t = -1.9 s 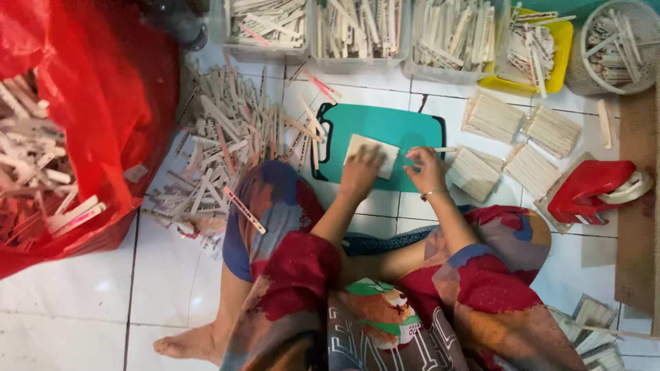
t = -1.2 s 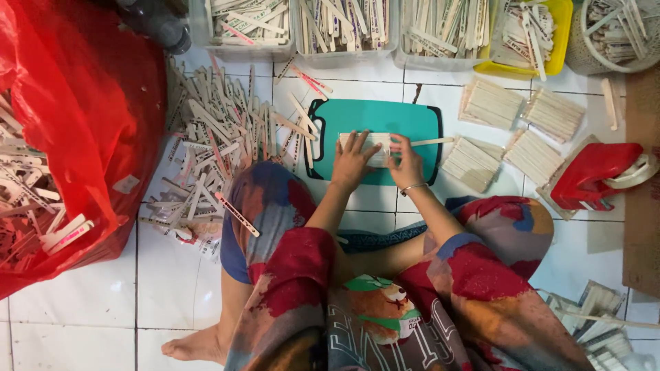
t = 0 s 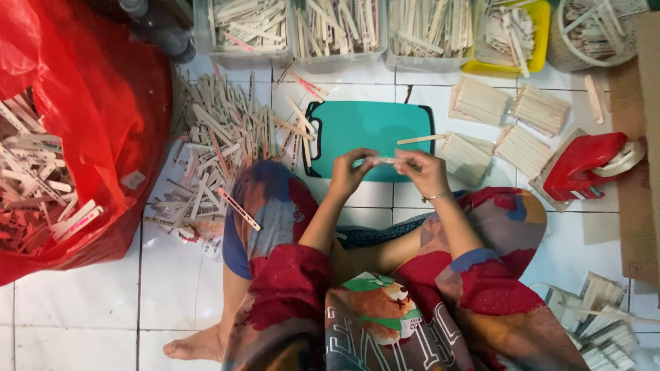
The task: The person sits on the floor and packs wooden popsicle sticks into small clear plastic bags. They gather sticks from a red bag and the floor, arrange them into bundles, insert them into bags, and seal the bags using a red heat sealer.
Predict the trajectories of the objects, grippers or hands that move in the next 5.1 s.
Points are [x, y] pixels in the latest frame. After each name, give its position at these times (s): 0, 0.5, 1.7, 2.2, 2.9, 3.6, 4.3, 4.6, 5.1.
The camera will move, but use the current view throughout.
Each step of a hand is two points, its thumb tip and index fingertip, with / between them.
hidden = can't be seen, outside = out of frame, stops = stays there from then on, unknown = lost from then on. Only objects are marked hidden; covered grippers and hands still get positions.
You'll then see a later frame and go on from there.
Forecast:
clear packet of popsicle sticks: [385, 162] [383, 152] [389, 144] [384, 143] [392, 141] [389, 146] [388, 148] [415, 148] [415, 156]
left hand: [379, 162]/[378, 154] [372, 151]/[367, 148] [381, 142]/[379, 139] [376, 142]/[378, 140] [381, 135]/[385, 136] [376, 140]/[383, 142] [380, 144]/[382, 147] [413, 148]/[408, 152] [409, 151]/[392, 157]
right hand: [399, 164]/[398, 152] [399, 153]/[407, 147] [404, 143]/[399, 142] [625, 196]/[619, 195] [577, 193]/[580, 198] [584, 192]/[584, 196] [571, 206]/[574, 210] [478, 165]/[513, 137] [416, 154]/[448, 129]

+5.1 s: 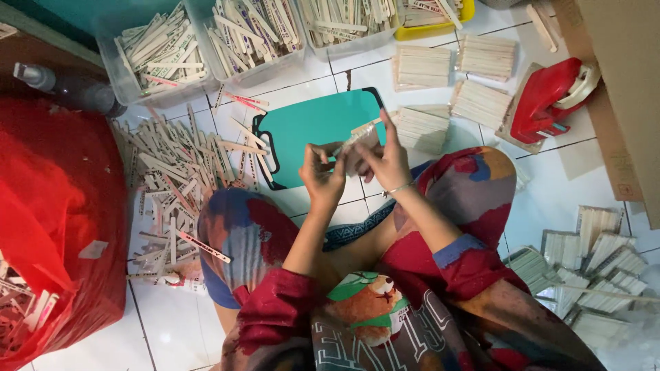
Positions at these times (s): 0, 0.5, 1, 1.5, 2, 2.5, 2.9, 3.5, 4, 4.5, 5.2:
clear packet of popsicle sticks: [359, 147] [374, 171] [432, 124] [422, 124] [418, 125] [426, 119] stops
bunch of wooden popsicle sticks: hidden hidden hidden hidden hidden hidden hidden [138, 169] [163, 164] [162, 167] [150, 155]
single plain wooden popsicle stick: [369, 124] [369, 124] [369, 124] [369, 124] [369, 124] [348, 121] hidden hidden hidden hidden hidden
left hand: [345, 148]/[328, 160] [371, 171]/[370, 179] [359, 181]/[356, 180] [356, 188]/[355, 182] [347, 186]/[348, 180] [192, 180]/[174, 173] [192, 190]/[175, 199] [162, 196]/[135, 184] [192, 193]/[161, 171] [184, 185]/[145, 177] [178, 173]/[160, 165]
right hand: [356, 146]/[382, 111] [374, 168]/[378, 166] [441, 121]/[454, 102] [420, 146]/[405, 106] [407, 150]/[391, 114] [356, 125]/[353, 119] [206, 145]/[225, 139] [144, 199]/[149, 163] [175, 186]/[177, 169] [153, 159]/[138, 145] [118, 138]/[120, 142]

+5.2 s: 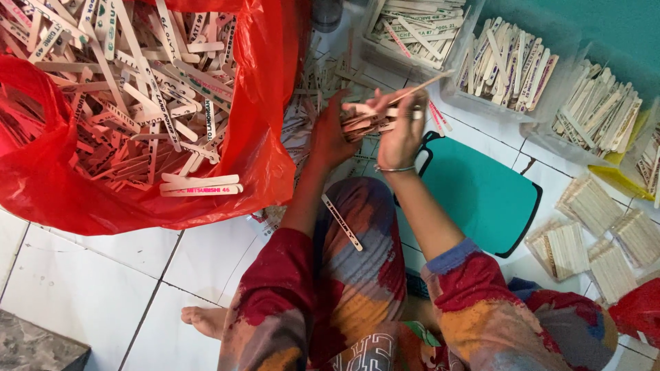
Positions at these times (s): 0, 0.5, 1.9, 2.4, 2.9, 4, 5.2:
bunch of wooden popsicle sticks: [376, 113] [327, 93] [339, 125] [426, 96] [399, 137] [500, 247] [468, 242]
left hand: [354, 134]/[350, 116] [359, 124]/[348, 111] [359, 135]/[346, 118] [350, 120]/[341, 117] [428, 120]/[412, 113] [530, 268]/[514, 250] [491, 248]/[478, 239]
right hand: [414, 97]/[398, 96] [336, 130]/[348, 106] [328, 130]/[327, 110] [445, 87]/[419, 80] [469, 153]/[443, 135] [512, 256]/[519, 246] [474, 243]/[481, 236]

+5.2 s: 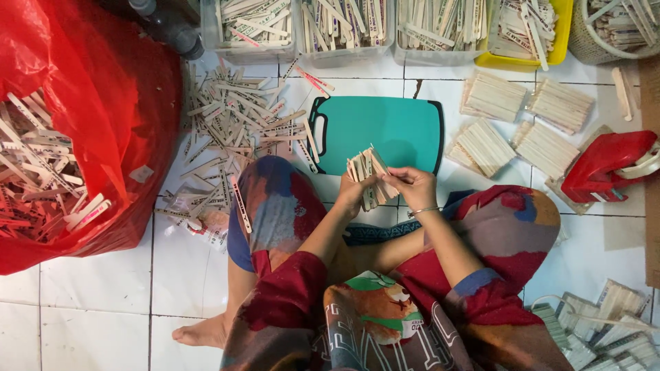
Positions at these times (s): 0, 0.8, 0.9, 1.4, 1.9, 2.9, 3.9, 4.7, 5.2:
right hand: [381, 177]/[386, 168] [384, 176]/[385, 172] [388, 177]/[387, 172] [380, 180]/[389, 172] [391, 178]/[400, 171] stops

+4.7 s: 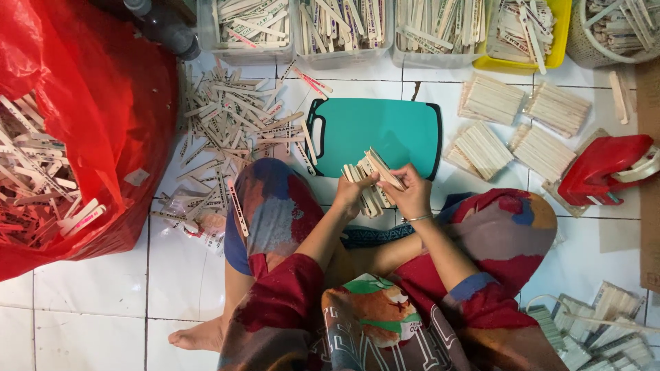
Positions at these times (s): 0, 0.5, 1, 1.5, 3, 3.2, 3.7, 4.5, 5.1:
bunch of wooden popsicle sticks: [373, 181] [372, 180] [374, 180] [377, 181] [378, 176] [381, 171] [390, 168] stops
left hand: [380, 174]/[373, 173] [380, 177]/[372, 171] [373, 162]/[375, 169] [378, 167]/[376, 168] [369, 156]/[374, 169] [375, 166]/[379, 167] [385, 174]/[384, 172] stops
right hand: [380, 184]/[392, 172] [381, 184]/[395, 171] [375, 187]/[392, 173] [376, 187]/[389, 169] [370, 193]/[392, 169] [376, 187]/[397, 166] [382, 179]/[410, 158] [381, 183]/[402, 163] [380, 184]/[407, 160]

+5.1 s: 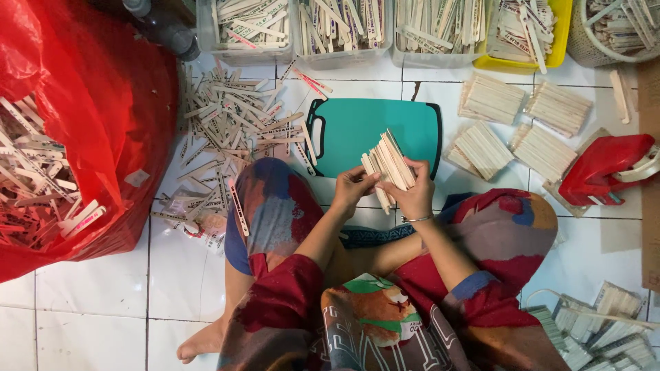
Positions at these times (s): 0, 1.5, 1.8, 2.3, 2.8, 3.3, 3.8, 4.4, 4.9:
bunch of wooden popsicle sticks: [388, 169] [396, 165] [394, 165] [385, 161] [375, 146] [362, 144] [363, 145] [360, 145] [356, 147]
left hand: [380, 174]/[375, 168] [382, 173]/[381, 165] [384, 175]/[384, 166] [376, 164]/[373, 155] [368, 124]/[368, 126] [359, 141]/[346, 122] [370, 166]/[369, 123] [241, 183]/[240, 198] [206, 225]/[195, 223]
right hand: [379, 184]/[407, 160] [383, 180]/[416, 158] [382, 180]/[413, 156] [378, 181]/[400, 149] [376, 160]/[382, 128] [373, 160]/[370, 131] [375, 161]/[366, 123] [365, 164]/[362, 136] [360, 165]/[359, 136]

